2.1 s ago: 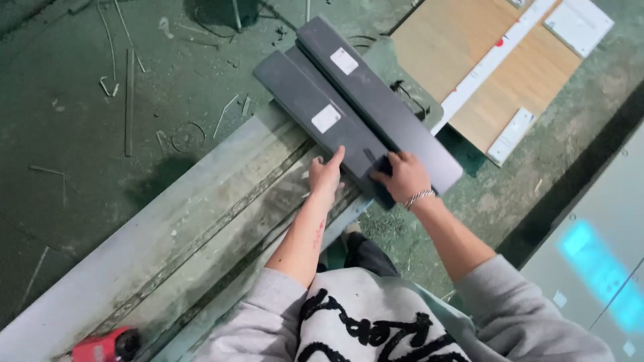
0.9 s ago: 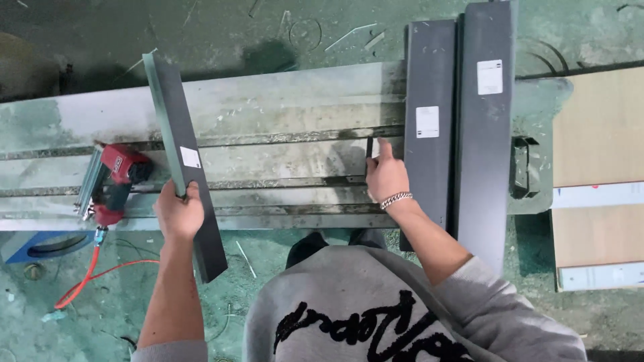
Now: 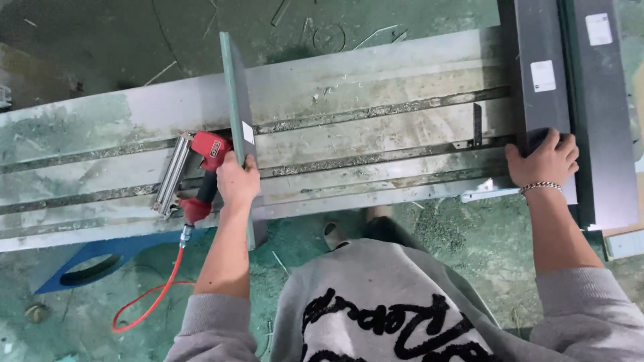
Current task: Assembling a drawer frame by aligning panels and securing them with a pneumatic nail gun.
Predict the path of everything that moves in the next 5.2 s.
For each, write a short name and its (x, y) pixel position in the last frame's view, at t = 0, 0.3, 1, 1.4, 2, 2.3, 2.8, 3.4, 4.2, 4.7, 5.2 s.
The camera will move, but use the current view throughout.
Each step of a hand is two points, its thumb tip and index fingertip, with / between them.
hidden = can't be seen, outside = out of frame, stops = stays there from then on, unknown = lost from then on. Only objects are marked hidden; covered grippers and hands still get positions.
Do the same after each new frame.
dark gray drawer panel with white label: (243, 139) (240, 137) (227, 133) (228, 130) (229, 130) (229, 158) (236, 150) (219, 152) (229, 154) (231, 181) (241, 193)
long dark gray drawer panel with white label: (607, 109) (607, 109) (608, 92) (603, 89) (411, 155) (369, 171) (370, 212) (370, 202) (368, 204) (356, 208) (317, 210)
left hand: (246, 156)/(241, 163) (243, 153)/(235, 160) (232, 149)/(221, 156) (236, 168)/(224, 175) (232, 162)/(221, 160) (217, 192)/(213, 187) (239, 176)/(231, 174) (224, 172)/(216, 167) (232, 174)/(217, 167) (247, 232)/(231, 227) (243, 223)/(239, 225)
right hand: (511, 146)/(551, 133) (514, 148)/(558, 132) (569, 125)/(610, 116) (596, 119)/(586, 114) (425, 197)/(420, 176) (419, 203)/(418, 189) (421, 221)/(407, 205) (385, 206)/(373, 195) (383, 210)/(374, 196) (290, 224)/(287, 193) (256, 223)/(261, 211)

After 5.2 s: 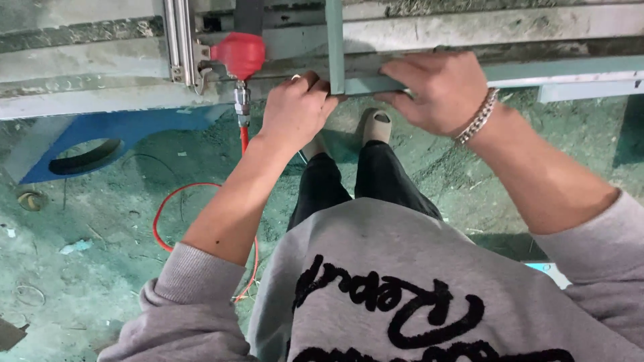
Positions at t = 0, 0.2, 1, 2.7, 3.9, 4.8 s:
dark gray drawer panel with white label: (335, 42) (339, 52) (339, 59) (337, 55) (337, 55) (350, 47)
long dark gray drawer panel with white label: (513, 71) (502, 73) (495, 73) (449, 76) (433, 84) (458, 70)
red pneumatic nail gun: (229, 38) (229, 38) (229, 38) (211, 47) (258, 125) (261, 119)
left hand: (330, 97)/(325, 99) (332, 96)/(328, 98) (333, 95)/(324, 95) (246, 3)/(236, 8) (249, 158)/(277, 141) (246, 153)/(280, 139)
right hand: (376, 92)/(385, 72) (372, 94)/(383, 69) (372, 94)/(381, 71) (416, 105)/(437, 34) (411, 98)/(429, 47) (362, 102)/(335, 54)

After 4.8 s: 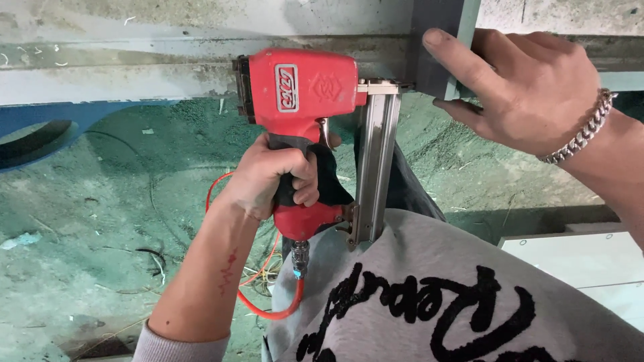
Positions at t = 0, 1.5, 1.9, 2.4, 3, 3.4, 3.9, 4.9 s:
long dark gray drawer panel with white label: (616, 78) (541, 89) (538, 88) (536, 88) (536, 87) (536, 86) (540, 85) outside
red pneumatic nail gun: (312, 121) (318, 130) (320, 129) (323, 130) (327, 130) (324, 134) (333, 127) outside
left hand: (305, 173)/(337, 149) (309, 198)/(341, 166) (313, 191)/(340, 163) (314, 194)/(341, 164) (314, 192)/(341, 163) (310, 191)/(341, 159) (315, 180)/(345, 154) (164, 18)/outside
right hand: (435, 100)/(431, 39) (519, 104)/(546, 60) (527, 98)/(545, 67) (525, 96)/(540, 65) (523, 100)/(540, 63) (522, 95)/(542, 66) (524, 94)/(542, 64) (512, 90)/(529, 62)

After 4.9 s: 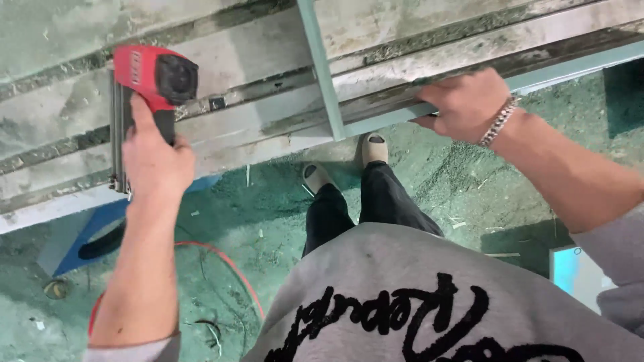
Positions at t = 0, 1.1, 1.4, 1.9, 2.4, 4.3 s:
dark gray drawer panel with white label: (320, 65) outside outside outside (390, 66) (448, 92)
long dark gray drawer panel with white label: (523, 78) (535, 66) (534, 71) outside outside outside
red pneumatic nail gun: (149, 101) (166, 105) stops
left hand: (173, 137)/(131, 95) (347, 75)/(306, 59) (339, 95)/(316, 74) (499, 71)/(421, 64) (388, 97)/(334, 1) (379, 133)/(355, 111)
right hand: (411, 118)/(420, 97) (420, 115)/(421, 96) (524, 80)/(555, 45) (511, 65)/(519, 51) outside outside

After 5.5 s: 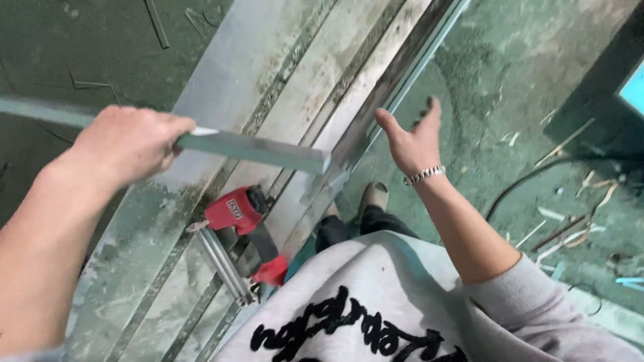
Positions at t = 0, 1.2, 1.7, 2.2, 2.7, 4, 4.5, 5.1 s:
dark gray drawer panel with white label: (408, 80) (393, 108) (395, 107) (373, 140) stops
long dark gray drawer panel with white label: (156, 134) (222, 79) (223, 81) (225, 84) (225, 84) (242, 102) (233, 101) (228, 101)
red pneumatic nail gun: (240, 229) (240, 229) (240, 229) (237, 228) (250, 252) (397, 216) stops
left hand: (172, 144)/(181, 146) (253, 96)/(268, 99) (258, 116)/(273, 102) (267, 246)/(244, 254) (286, 276)/(269, 296) (346, 169)/(350, 171) stops
right hand: (381, 109)/(435, 94) (355, 131)/(378, 136) (357, 130)/(383, 137) (401, 138)/(420, 138) (383, 215)/(380, 190) (399, 236)/(392, 237) (392, 235)/(379, 229) (391, 234)/(379, 225)

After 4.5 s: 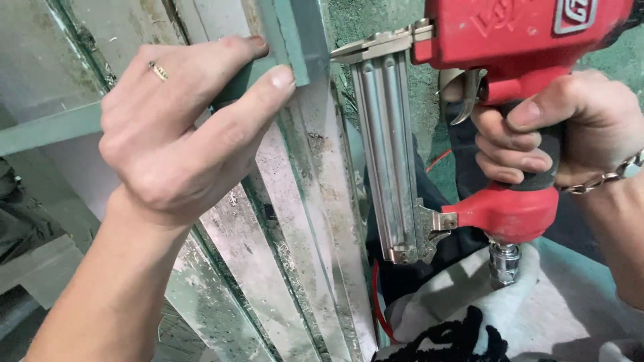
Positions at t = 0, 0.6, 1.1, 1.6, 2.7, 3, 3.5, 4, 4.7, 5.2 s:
long dark gray drawer panel with white label: (86, 121) (80, 125) (77, 122) (77, 118) (67, 110) (40, 109) (5, 105) outside outside outside
red pneumatic nail gun: (498, 75) (500, 66) (503, 58) (504, 60) (504, 57) (537, 37) (552, 52) (561, 51) (558, 56) (532, 59)
left hand: (270, 75)/(289, 84) (268, 75)/(286, 82) (272, 78)/(287, 81) (274, 79)/(288, 80) (261, 76)/(284, 79) (262, 80)/(282, 77) (269, 87)/(280, 78) (265, 89)/(284, 75) (191, 144)/outside unknown
right hand: (522, 117)/(477, 122) (517, 115)/(470, 111) (514, 117)/(509, 126) (516, 117)/(508, 122) (510, 117)/(452, 109) (543, 112)/(461, 97) (559, 135)/(459, 117) (559, 136)/(461, 117) (555, 141)/(466, 121) (536, 136)/(458, 115)

